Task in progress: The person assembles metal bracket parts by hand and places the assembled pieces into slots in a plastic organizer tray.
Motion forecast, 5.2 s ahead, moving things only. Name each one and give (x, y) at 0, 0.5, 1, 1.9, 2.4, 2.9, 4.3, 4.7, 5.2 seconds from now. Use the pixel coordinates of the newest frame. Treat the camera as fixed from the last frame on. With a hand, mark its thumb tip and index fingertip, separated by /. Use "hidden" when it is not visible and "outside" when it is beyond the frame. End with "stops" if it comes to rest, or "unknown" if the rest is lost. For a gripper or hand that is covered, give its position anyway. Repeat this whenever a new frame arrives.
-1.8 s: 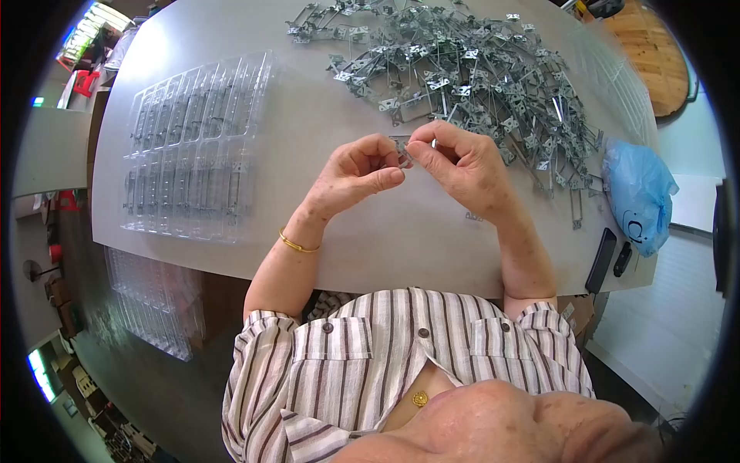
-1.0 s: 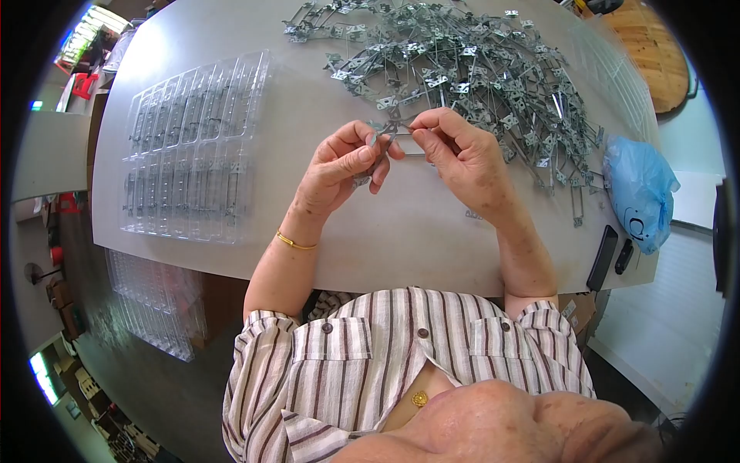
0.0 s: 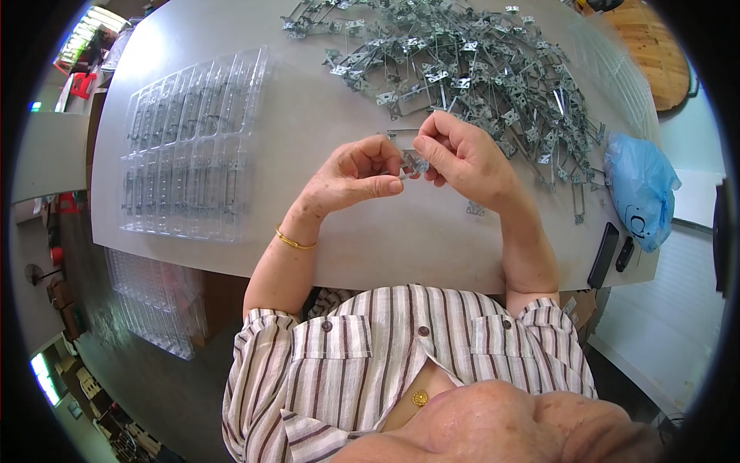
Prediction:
metal bracket with two thin arms: (401, 162) (375, 153) (376, 153) (370, 141) (379, 132) (389, 160) (386, 145) (393, 157) (375, 147)
thin metal rod tool: (417, 125) (419, 120) (409, 130) (415, 121) (417, 108) (402, 143) (413, 124) (422, 126) (435, 130)
left hand: (403, 187)/(392, 172) (368, 143)/(376, 148) (366, 144)/(376, 143) (372, 148)/(379, 103) (368, 149)/(365, 105) (373, 141)/(382, 160) (391, 154)/(384, 146) (401, 172)/(393, 158) (366, 136)/(375, 136)
right hand: (419, 138)/(424, 149) (433, 126)/(443, 121) (420, 137)/(429, 132) (429, 136)/(430, 126) (420, 123)/(425, 117) (419, 144)/(421, 133) (420, 136)/(416, 131) (423, 139)/(430, 144) (442, 117)/(443, 117)

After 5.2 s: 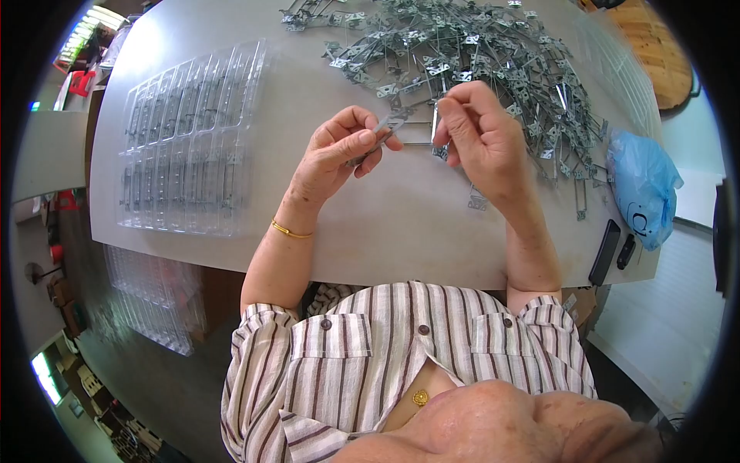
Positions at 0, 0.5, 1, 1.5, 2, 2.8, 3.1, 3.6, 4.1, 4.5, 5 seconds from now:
metal bracket with two thin arms: (375, 140) (372, 138) (385, 140) (402, 161) (377, 137) (378, 137) (389, 130) (388, 139) (411, 124) (412, 130) (405, 144)
thin metal rod tool: (436, 123) (416, 110) (416, 116) (418, 116) (421, 115) (403, 114) (421, 100) (406, 118) (438, 93) (450, 84) (460, 82)
left hand: (365, 128)/(375, 129) (360, 125)/(370, 124) (384, 144)/(381, 138) (400, 175)/(391, 161) (365, 126)/(373, 134) (375, 139)/(374, 132) (386, 146)/(374, 130) (392, 155)/(383, 137) (377, 128)/(381, 120) (398, 154)/(399, 125) (384, 171)/(391, 166)
right hand: (443, 109)/(445, 109) (430, 120)/(432, 117) (430, 117)/(420, 118) (424, 132)/(428, 138) (437, 118)/(444, 115) (411, 129)/(425, 139) (429, 118)/(435, 122) (413, 133)/(414, 128) (446, 108)/(441, 104) (459, 97)/(446, 97) (469, 95)/(455, 97)

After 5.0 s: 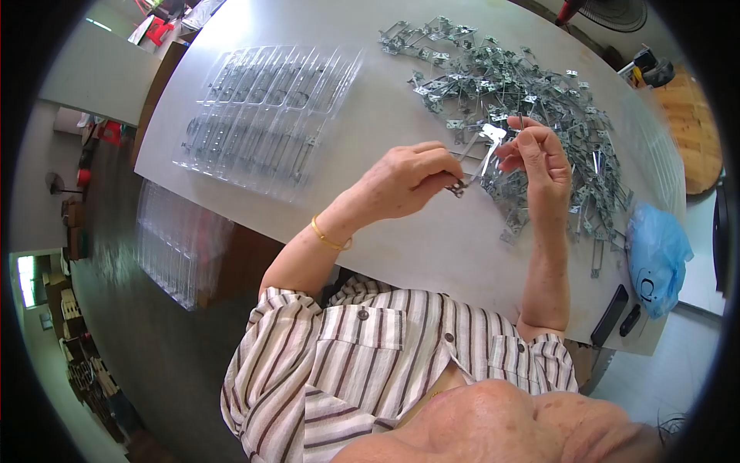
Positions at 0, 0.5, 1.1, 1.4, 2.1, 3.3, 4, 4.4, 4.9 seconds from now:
metal bracket with two thin arms: (475, 159) (335, 91) (329, 87) (326, 86) (327, 83) hidden hidden hidden hidden
thin metal rod tool: (521, 124) (416, 191) (403, 203) (396, 209) (449, 194) hidden hidden hidden hidden
left hand: (450, 179)/(457, 176) (326, 98)/(329, 96) (321, 95)/(321, 93) (319, 98)/(321, 97) (445, 189)/(446, 183) (469, 166)/(468, 161) (518, 226)/(491, 204) (516, 224)/(483, 206) (513, 200)/(494, 188)
right hand: (526, 135)/(516, 135) (427, 199)/(434, 199) (415, 212)/(422, 211) (409, 218)/(416, 215) (455, 199)/(454, 199) (436, 224)/(447, 222) (432, 238)/(428, 218) (434, 236)/(428, 215) (437, 232)/(435, 217)

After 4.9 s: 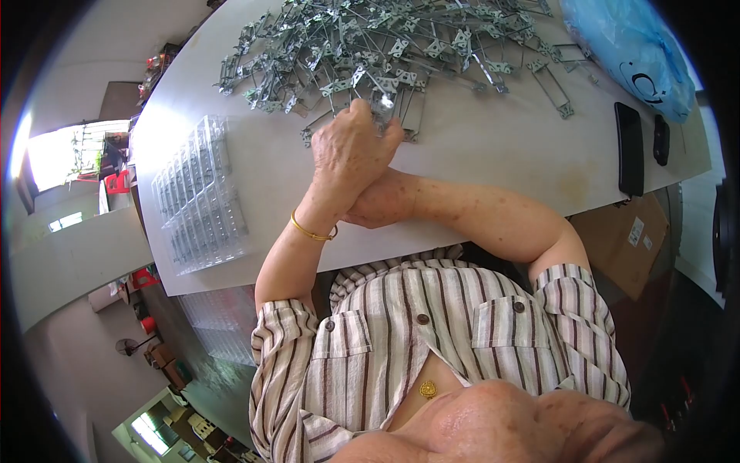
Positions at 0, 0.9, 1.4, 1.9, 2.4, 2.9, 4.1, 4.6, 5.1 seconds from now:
metal bracket with two thin arms: (380, 116) (305, 100) (318, 119) (334, 132) (338, 139) (336, 142) (328, 161) (331, 160) (332, 148)
left hand: (393, 122)/(363, 128) (320, 107)/(295, 119) (332, 127)/(305, 126) (347, 145)/(317, 135) (350, 150)/(320, 142) (318, 140)/(322, 141) (321, 144)/(333, 165) (324, 149)/(341, 163) (343, 162)/(333, 156)
right hand: (332, 217)/(322, 205) (331, 203)/(341, 192) (341, 116)/(349, 118) (355, 103)/(358, 106) (355, 115)/(358, 118) (360, 105)/(363, 112) (355, 127)/(351, 115) (351, 130)/(350, 121) (348, 137)/(344, 121)

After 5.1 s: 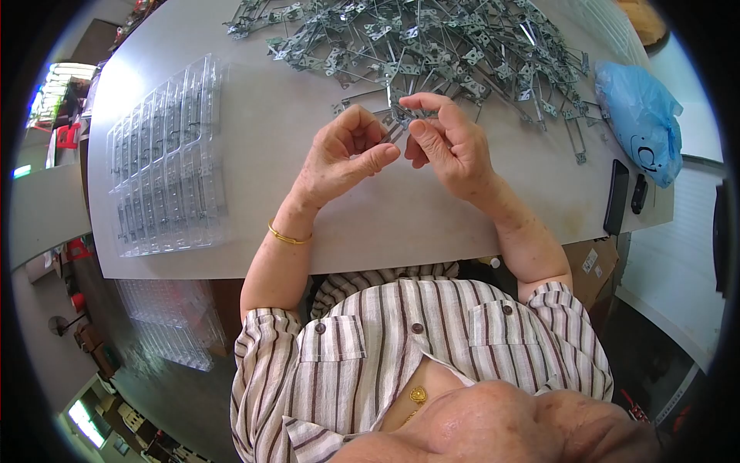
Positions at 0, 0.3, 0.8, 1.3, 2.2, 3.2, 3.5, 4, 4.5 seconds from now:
metal bracket with two thin arms: (385, 132) (380, 139) (387, 145) (366, 135) (381, 137) (371, 147) (371, 147) (371, 139) (359, 126)
left hand: (395, 151)/(376, 141) (394, 155)/(377, 131) (403, 169)/(402, 130) (366, 125)/(380, 106) (390, 150)/(394, 122) (374, 136)/(382, 128) (373, 140)/(381, 129) (371, 136)/(377, 113) (355, 139)/(365, 94)
right hand: (414, 126)/(407, 108) (412, 130)/(406, 119) (419, 124)/(420, 123) (418, 119)/(416, 111) (420, 113)/(404, 118) (427, 125)/(432, 116) (415, 133)/(428, 127) (417, 130)/(423, 132) (420, 116)/(419, 117)

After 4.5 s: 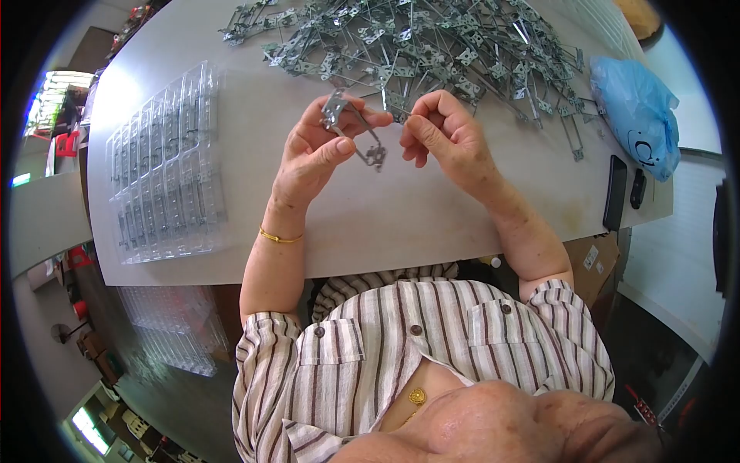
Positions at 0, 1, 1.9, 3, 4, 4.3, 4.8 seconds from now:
thin metal rod tool: (408, 120) (406, 125) (412, 113) (426, 109) (414, 117) (416, 130) (428, 134)
metal bracket with two thin arms: (354, 131) (386, 152) (372, 140) (379, 145) (370, 138) (374, 149) (389, 172)
left hand: (349, 143)/(359, 99) (364, 129)/(375, 145) (370, 135)/(377, 140) (380, 152)/(384, 153) (365, 144)/(372, 141) (374, 154)/(378, 151) (384, 177)/(388, 178)
right hand: (414, 118)/(413, 120) (419, 134)/(425, 122) (423, 122)/(425, 113) (432, 107)/(426, 108) (416, 121)/(407, 118) (424, 113)/(401, 127) (425, 111)/(425, 119)

